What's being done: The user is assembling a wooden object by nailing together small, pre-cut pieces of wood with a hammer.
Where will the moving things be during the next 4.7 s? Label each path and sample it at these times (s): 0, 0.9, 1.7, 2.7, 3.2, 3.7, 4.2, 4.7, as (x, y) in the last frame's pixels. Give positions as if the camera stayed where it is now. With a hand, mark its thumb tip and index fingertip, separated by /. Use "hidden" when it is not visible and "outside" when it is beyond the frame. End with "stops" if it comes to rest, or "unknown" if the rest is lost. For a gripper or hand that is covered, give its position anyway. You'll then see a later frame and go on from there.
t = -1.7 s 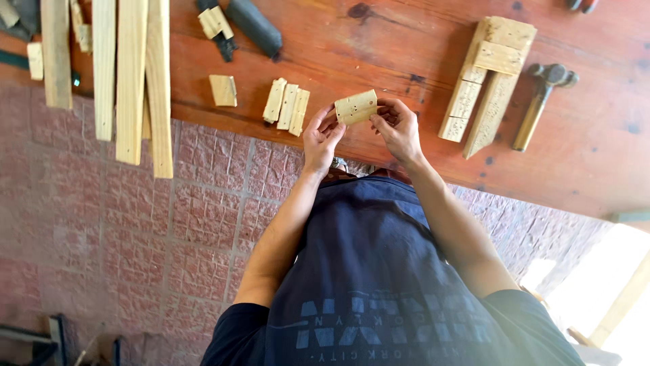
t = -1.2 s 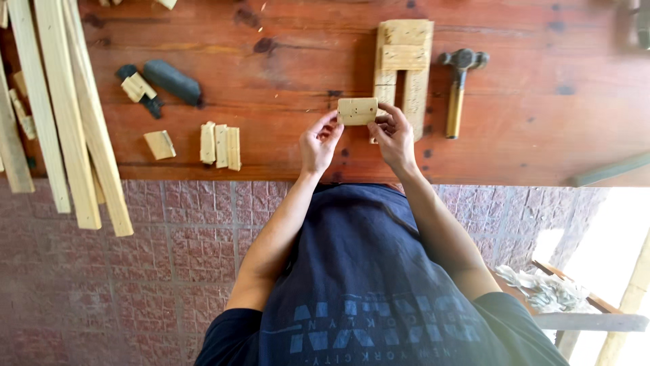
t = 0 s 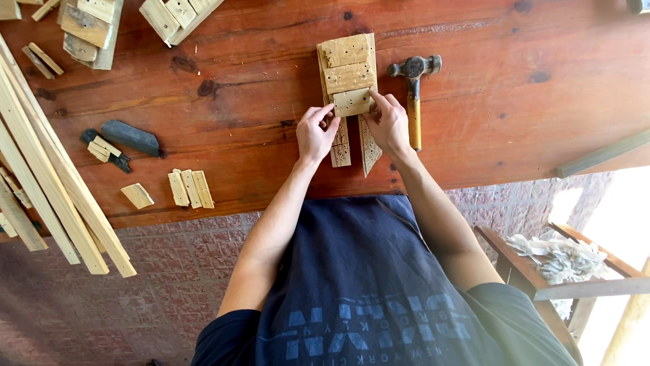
small steel nail: hidden hidden hidden hidden outside (387, 83) (373, 100) (366, 95)
left hand: (338, 121)/(334, 107) (337, 118)/(331, 103) (326, 75)/(323, 66) (343, 16)/outside (341, 23)/outside (368, 134)/(369, 115) (378, 136)/(362, 109) (374, 136)/(361, 109)
right hand: (365, 117)/(369, 94) (364, 116)/(369, 91) (365, 91)/(368, 77) outside outside (391, 87)/(387, 79) (375, 99)/(377, 93) (370, 98)/(366, 96)

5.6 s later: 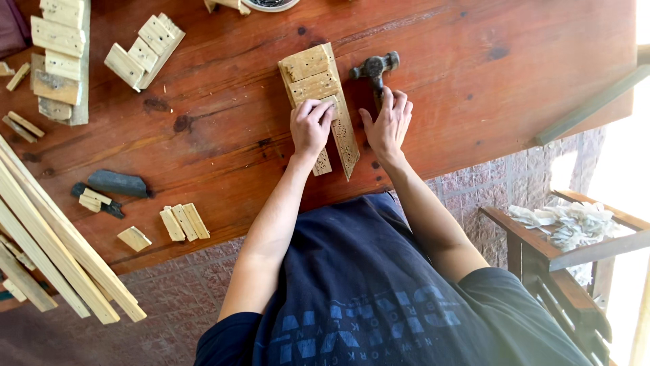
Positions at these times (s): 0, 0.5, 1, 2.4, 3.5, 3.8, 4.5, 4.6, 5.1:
ball-peen hammer with yellow handle: (380, 94) (379, 104) (358, 119) (357, 121) (384, 100) (384, 95) (378, 91) (385, 95) (385, 95)
left hand: (333, 107)/(333, 105) (331, 108)/(331, 106) (333, 118)/(320, 89) (334, 119)/(321, 89) (333, 105)/(333, 104) (332, 117)/(330, 106) (298, 107)/(292, 97) (295, 97)/(287, 85) (287, 36)/outside
right hand: (363, 108)/(382, 87) (374, 118)/(382, 125) (356, 138)/(369, 137) (352, 139)/(364, 138) (377, 119)/(385, 111) (378, 114)/(391, 100) (356, 103)/(357, 87) (342, 98)/(338, 88) (291, 37)/(287, 33)

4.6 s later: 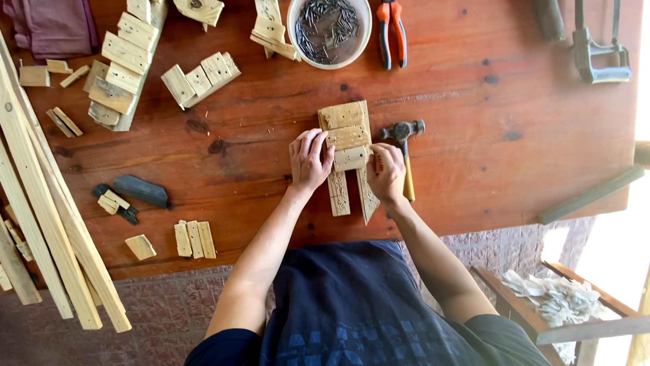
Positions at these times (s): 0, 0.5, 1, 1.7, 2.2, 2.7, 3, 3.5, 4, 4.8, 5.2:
ball-peen hammer with yellow handle: (405, 156) (405, 156) (405, 156) (405, 156) (405, 156) (405, 156) (405, 156) (405, 156) (411, 159) (415, 161) (377, 169)
small steel nail: hidden hidden hidden (351, 78) (350, 162) (342, 164) (341, 163) (346, 165) hidden hidden hidden
left hand: (332, 146)/(327, 134) (334, 92)/(323, 60) (338, 93)/(323, 58) (325, 139)/(315, 122) (352, 174)/(326, 146) (350, 173)/(333, 150) (349, 172)/(335, 151) (348, 172)/(338, 153) (402, 196)/(409, 174) (375, 187)/(374, 178) (351, 174)/(321, 152)
right hand: (373, 154)/(372, 145) (338, 94)/(335, 90) (337, 31)/(340, 31) (349, 78)/(349, 75) (353, 163)/(350, 160) (345, 166)/(341, 164) (343, 168)/(340, 166) (350, 176)/(352, 163) (406, 185)/(423, 174) (394, 183)/(402, 178) (371, 190)/(376, 192)

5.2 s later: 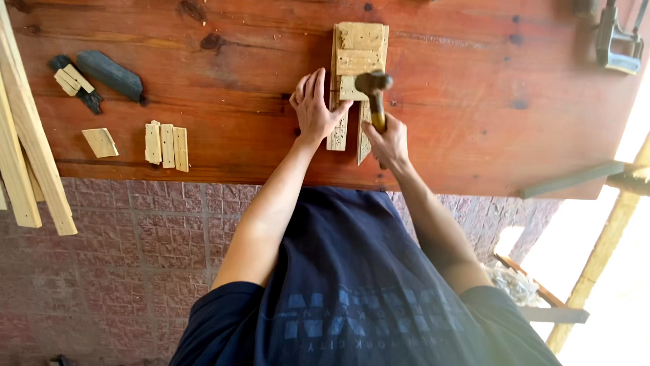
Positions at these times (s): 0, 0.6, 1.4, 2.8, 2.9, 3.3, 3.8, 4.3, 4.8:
ball-peen hammer with yellow handle: (377, 107) (364, 102) (389, 132) (403, 101) (403, 100) (401, 101) (403, 100) (408, 100) (406, 107)
left hand: (351, 103)/(323, 70) (348, 103)/(328, 81) (346, 106)/(346, 96) (349, 103)/(347, 90) (346, 101)/(347, 90) (346, 99)/(350, 87) (345, 97)/(351, 86) (340, 102)/(343, 90) (250, 169)/(238, 163)
right hand: (368, 125)/(372, 128) (359, 121)/(370, 125) (375, 150)/(380, 155) (399, 113)/(418, 102) (395, 114)/(416, 102) (396, 114)/(417, 102) (397, 113)/(417, 100) (390, 112)/(408, 90) (287, 139)/(280, 133)

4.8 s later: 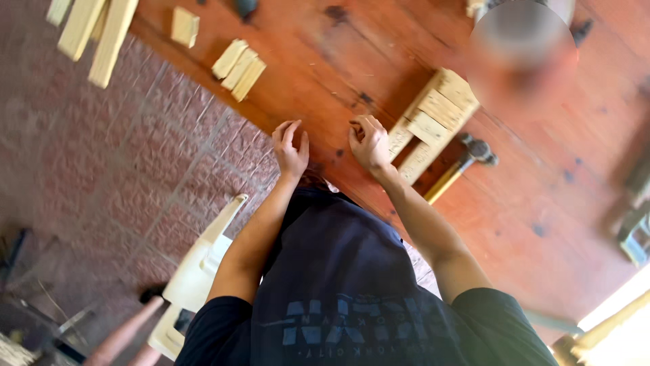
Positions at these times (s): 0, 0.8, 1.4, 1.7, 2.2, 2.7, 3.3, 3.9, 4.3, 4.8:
narrow wooden slat with holes: (229, 59) (230, 59) (269, 60) (333, 100) (390, 136) (408, 155) (414, 146) stops
left hand: (305, 132)/(300, 120) (204, 76)/(204, 71) (232, 62)/(230, 51) (308, 94)/(310, 88) (394, 148)/(393, 142) (397, 155)/(397, 141) (403, 144)/(407, 133) stops
right hand: (352, 130)/(351, 120) (236, 55)/(229, 36) (268, 59)/(271, 39) (337, 102)/(350, 87) (398, 153)/(414, 143) (423, 174)/(430, 165) (424, 166)/(439, 154) stops

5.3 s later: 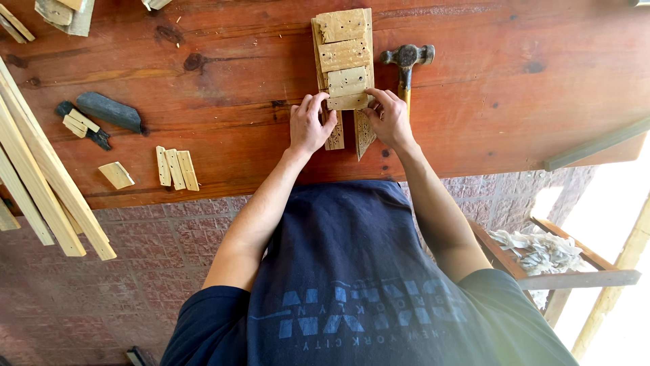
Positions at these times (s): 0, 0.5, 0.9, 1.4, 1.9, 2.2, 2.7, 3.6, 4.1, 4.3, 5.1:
ball-peen hammer with yellow handle: (405, 84) (405, 84) (405, 84) (405, 84) (405, 84) (405, 84) (405, 84) (405, 84) (405, 84) (405, 84) (397, 121)
small steel nail: hidden hidden hidden hidden hidden outside (396, 93) (362, 106) (365, 102) (367, 103) hidden
left hand: (334, 113)/(328, 97) (333, 113)/(327, 96) (335, 104)/(324, 93) outside outside outside (367, 130)/(372, 113) (372, 145)/(364, 117) (368, 140)/(363, 116) (367, 139)/(362, 113) (364, 106)/(365, 103)
right hand: (365, 109)/(364, 91) (363, 108)/(365, 89) (361, 106)/(364, 85) (355, 28)/(354, 11) outside outside (399, 90)/(404, 87) (364, 109)/(361, 106) (366, 108)/(362, 103) (383, 109)/(385, 100) (387, 132)/(397, 134)

